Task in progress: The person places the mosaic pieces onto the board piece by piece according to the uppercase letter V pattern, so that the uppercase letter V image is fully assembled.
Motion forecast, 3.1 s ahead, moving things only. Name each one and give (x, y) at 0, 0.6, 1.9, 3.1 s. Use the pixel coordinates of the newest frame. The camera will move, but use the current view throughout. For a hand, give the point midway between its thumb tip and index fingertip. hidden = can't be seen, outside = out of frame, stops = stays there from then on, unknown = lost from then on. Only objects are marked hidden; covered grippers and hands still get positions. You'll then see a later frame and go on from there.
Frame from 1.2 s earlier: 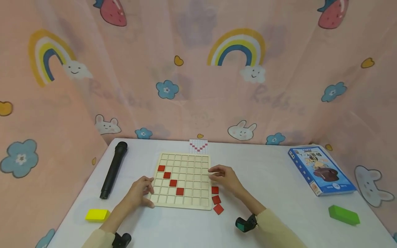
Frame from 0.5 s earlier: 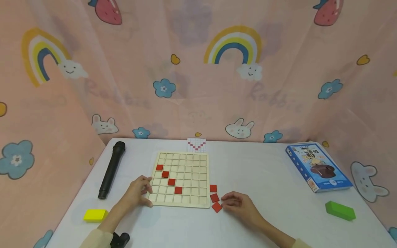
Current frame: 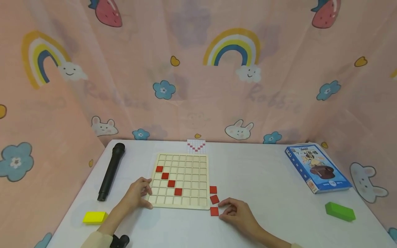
red square mosaic tile: (215, 211) (215, 210) (212, 198) (192, 185)
right hand: (224, 210) (224, 209) (221, 198) (201, 184)

